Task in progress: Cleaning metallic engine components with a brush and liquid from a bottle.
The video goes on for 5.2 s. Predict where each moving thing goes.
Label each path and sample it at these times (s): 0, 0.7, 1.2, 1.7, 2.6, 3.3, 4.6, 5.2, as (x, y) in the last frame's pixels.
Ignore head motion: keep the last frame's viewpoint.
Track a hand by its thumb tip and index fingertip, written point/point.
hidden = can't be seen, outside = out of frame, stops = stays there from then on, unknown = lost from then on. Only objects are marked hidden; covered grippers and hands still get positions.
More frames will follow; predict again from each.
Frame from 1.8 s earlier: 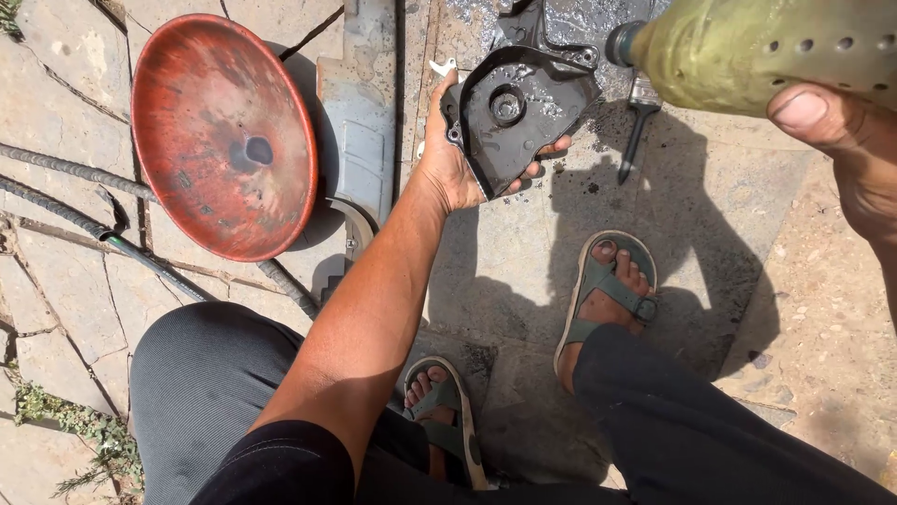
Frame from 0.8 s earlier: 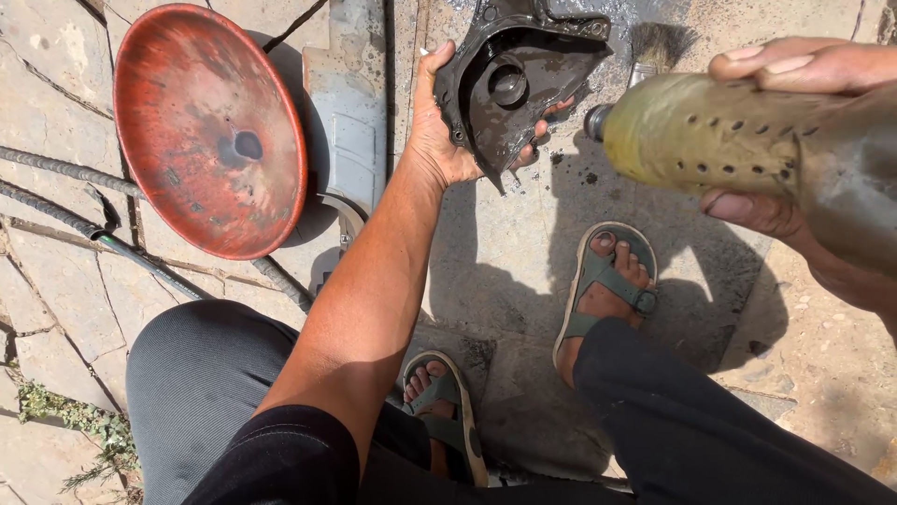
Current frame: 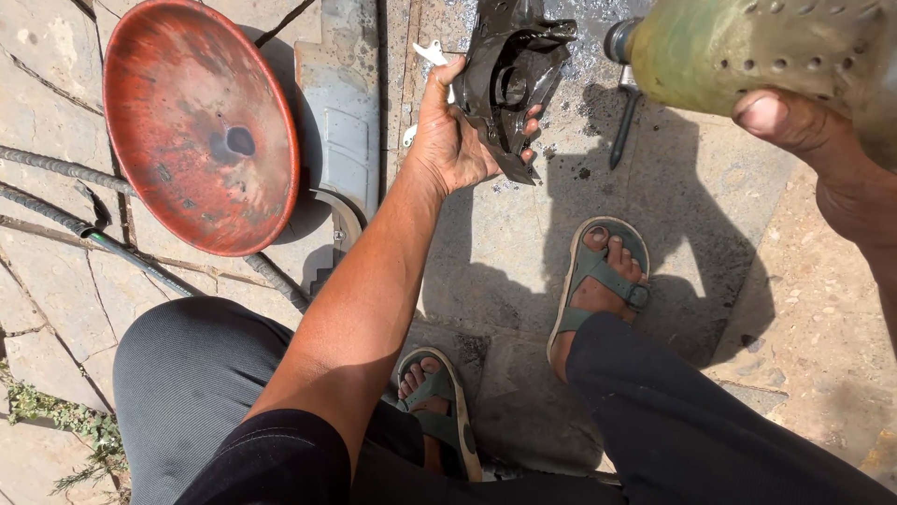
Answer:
plastic bottle of yellowish liquid: (799, 49) (782, 136) (764, 155) (712, 210) (640, 206) (651, 173) (593, 278) hidden
dark metal sprocket cover: (512, 81) (562, 98) (524, 156) stops
long grey metal chain guard: (341, 101) (341, 101) (356, 139) (409, 136) (426, 118) (421, 115) (425, 142) (435, 148)
left hand: (453, 62)/(526, 82) (553, 125)/(514, 56) (387, 222)/(321, 230) (448, 221)/(413, 196) (457, 168)/(465, 159) (453, 165)/(443, 121) (428, 192)/(449, 193) (438, 192)/(437, 187)
right hand: (741, 123)/(748, 63) (721, 176)/(755, 94) (716, 199)/(743, 126) (662, 250)/(672, 163) (596, 252)/(577, 164) (610, 227)/(608, 122) (562, 326)/(532, 256) unknown

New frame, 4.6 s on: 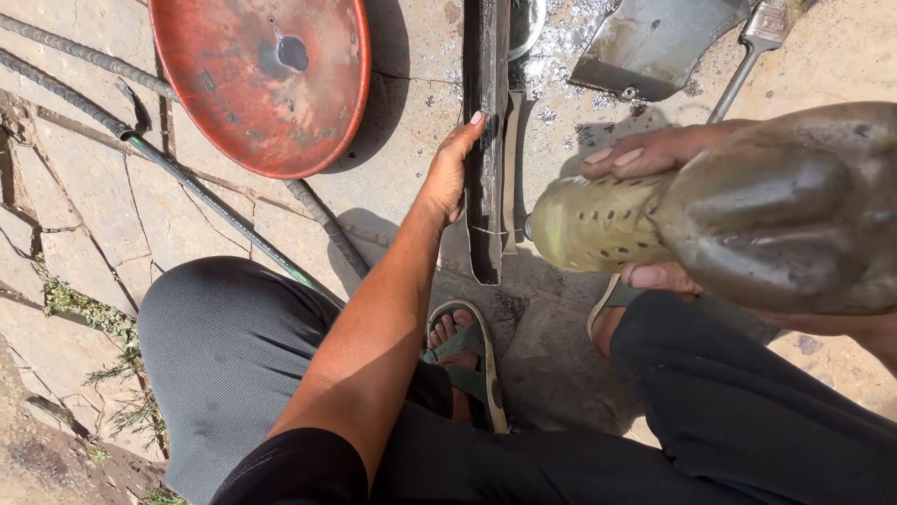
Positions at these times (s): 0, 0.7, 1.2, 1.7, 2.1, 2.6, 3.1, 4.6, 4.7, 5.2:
plastic bottle of yellowish liquid: (687, 217) hidden hidden hidden (655, 220) (669, 195) (647, 183) (741, 105) (750, 85) (758, 86)
long grey metal chain guard: (488, 49) (498, 59) (510, 73) (508, 76) (498, 74) (500, 69) (521, 73) (508, 78) stops
left hand: (476, 115)/(495, 121) (487, 116)/(480, 114) (505, 123)/(475, 116) (488, 119)/(499, 118) (475, 115)/(516, 136) (477, 117)/(516, 136) (516, 138)/(481, 128) (468, 115)/(497, 124) stops

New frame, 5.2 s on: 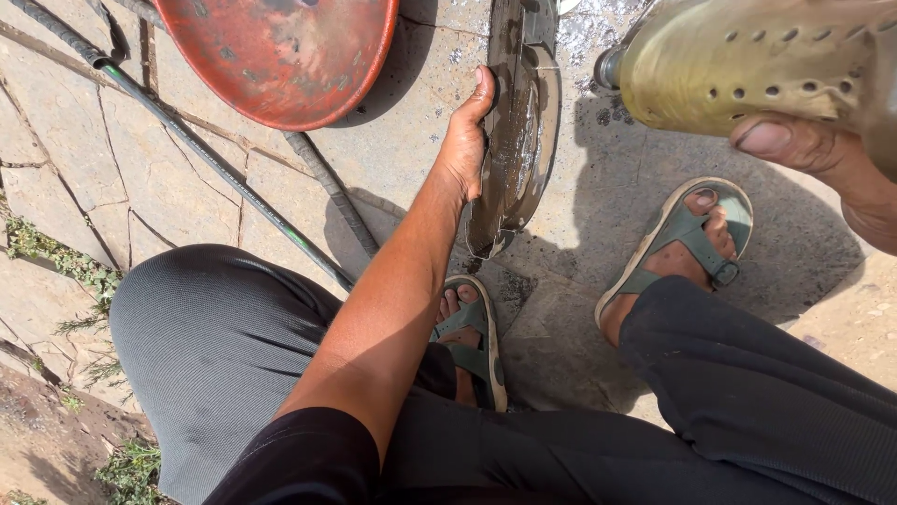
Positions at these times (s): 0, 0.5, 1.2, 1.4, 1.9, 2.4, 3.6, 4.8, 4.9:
plastic bottle of yellowish liquid: (806, 63) (726, 130) (763, 123) (753, 118) (819, 42) (781, 83) (738, 82) (798, 52) (833, 28)
long grey metal chain guard: (523, 28) (520, 27) outside outside outside outside (560, 15) stops
left hand: (476, 68)/(507, 82) (492, 87)/(514, 109) (496, 143)/(485, 99) (485, 143)/(480, 97) (509, 143)/(477, 81) (533, 137)/(510, 61) (555, 184)/(569, 130) (582, 163)/(587, 110) (575, 119)/(591, 90)
right hand: (730, 149)/(729, 94) (656, 181)/(684, 69) (715, 139)/(717, 84) (693, 160)/(700, 72) (740, 106)/outside (736, 125)/(765, 28) (683, 139)/(714, 50) (731, 103)/(784, 7) (758, 93)/outside

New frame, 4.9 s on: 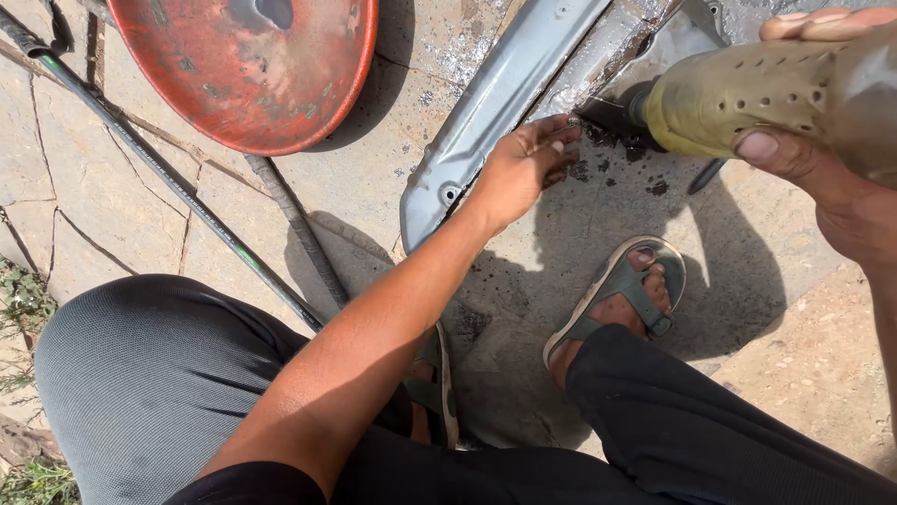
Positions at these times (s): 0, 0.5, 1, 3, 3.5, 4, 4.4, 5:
plastic bottle of yellowish liquid: (806, 101) (878, 79) outside outside outside outside outside outside
long grey metal chain guard: (549, 42) outside (669, 18) (716, 132) (721, 127) (794, 135) (796, 136) (807, 133)
left hand: (555, 149)/(571, 121) (552, 65)/(558, 60) (529, 147)/(487, 69) (504, 204)/(512, 156) (502, 213)/(508, 158) (525, 217)/(521, 125) stops
right hand: (734, 151)/(786, 52) (797, 127)/(826, 55) outside outside outside outside outside outside

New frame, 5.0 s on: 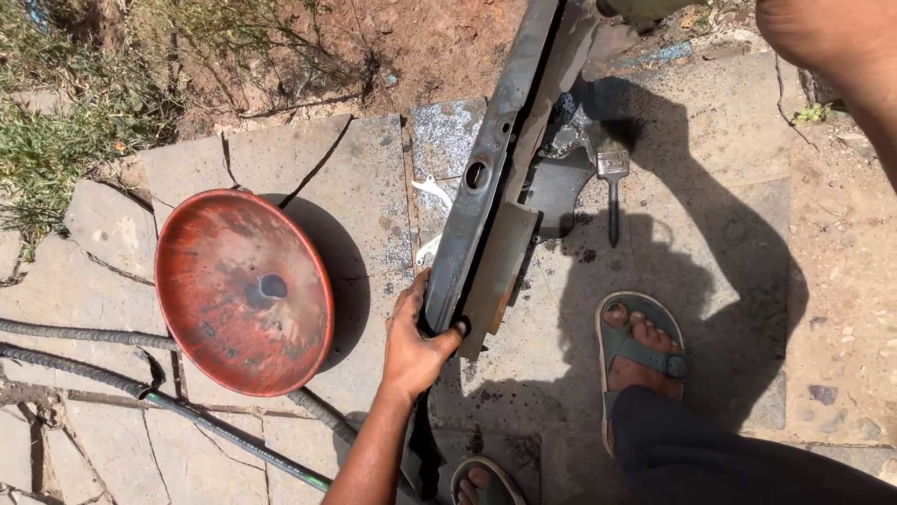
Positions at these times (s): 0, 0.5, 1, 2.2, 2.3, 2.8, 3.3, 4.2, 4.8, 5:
plastic bottle of yellowish liquid: (652, 8) (647, 87) (601, 162) (554, 182) (557, 179) (595, 161) (623, 155) (624, 168) (565, 228) (553, 242)
long grey metal chain guard: (476, 222) (451, 204) (408, 207) (404, 380) stops
red round basin: (244, 293) (244, 293) (244, 293) (207, 285) (209, 284) (165, 224) (136, 228) (206, 290) (176, 297) (152, 311)
left hand: (464, 327)/(429, 269) (457, 307)/(421, 260) (436, 286)/(381, 264) (348, 298)/(329, 298) (336, 302)/(330, 300) (132, 227)/(148, 226) (173, 247)/(180, 247) (387, 314)/(400, 298) (392, 321)/(401, 308) (391, 324)/(399, 311)
right hand: (658, 17)/(663, 16) (609, 151)/(586, 97) (578, 222)/(567, 145) (554, 224)/(551, 152) (557, 222)/(556, 150) (599, 200)/(615, 123) (637, 192)/(635, 113) (626, 201)/(635, 127) (539, 263)/(542, 196) (535, 283)/(536, 206)

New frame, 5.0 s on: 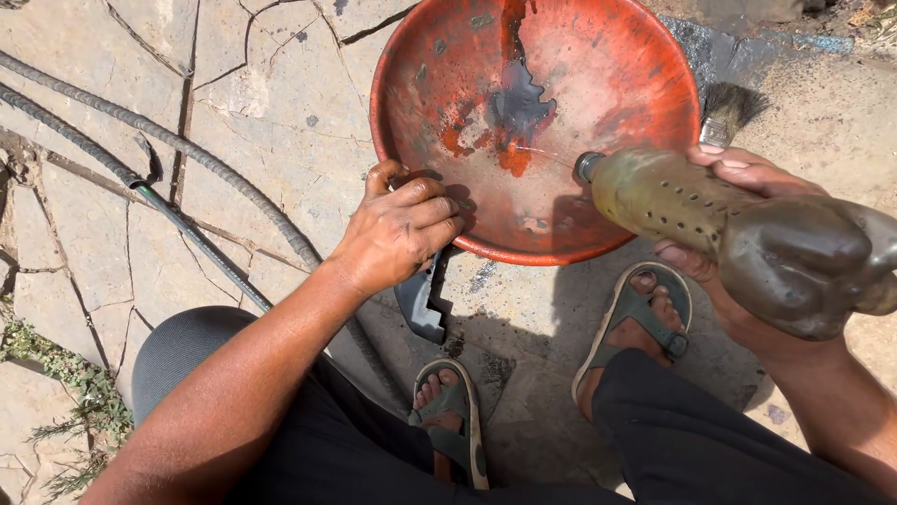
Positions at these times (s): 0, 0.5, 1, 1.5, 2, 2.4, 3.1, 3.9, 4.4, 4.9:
plastic bottle of yellowish liquid: (715, 224) (750, 209) (761, 193) (703, 143) (574, 150) (457, 260) (522, 81) (480, 127) (499, 43) (531, 21)
red round basin: (535, 115) (531, 120) (540, 114) (511, 138) (488, 112) (430, 116) (441, 143) (372, 123) stops
left hand: (447, 234)/(461, 224) (447, 242)/(465, 225) (452, 235)/(464, 224) (443, 245)/(456, 233) (406, 199)/(410, 171) (421, 157)/(446, 192) (396, 183)/(372, 193) (349, 141)/(355, 149) (346, 134)/(350, 150) (345, 133)/(349, 143)
right hand: (659, 258)/(725, 179) (684, 241)/(756, 155) (710, 240)/(756, 149) (684, 177)/(696, 82) (558, 216)/(562, 112) (485, 337)/(424, 292) (538, 128)/(530, 48) (512, 112)/(481, 48) (498, 107)/(510, 44) (568, 55)/outside

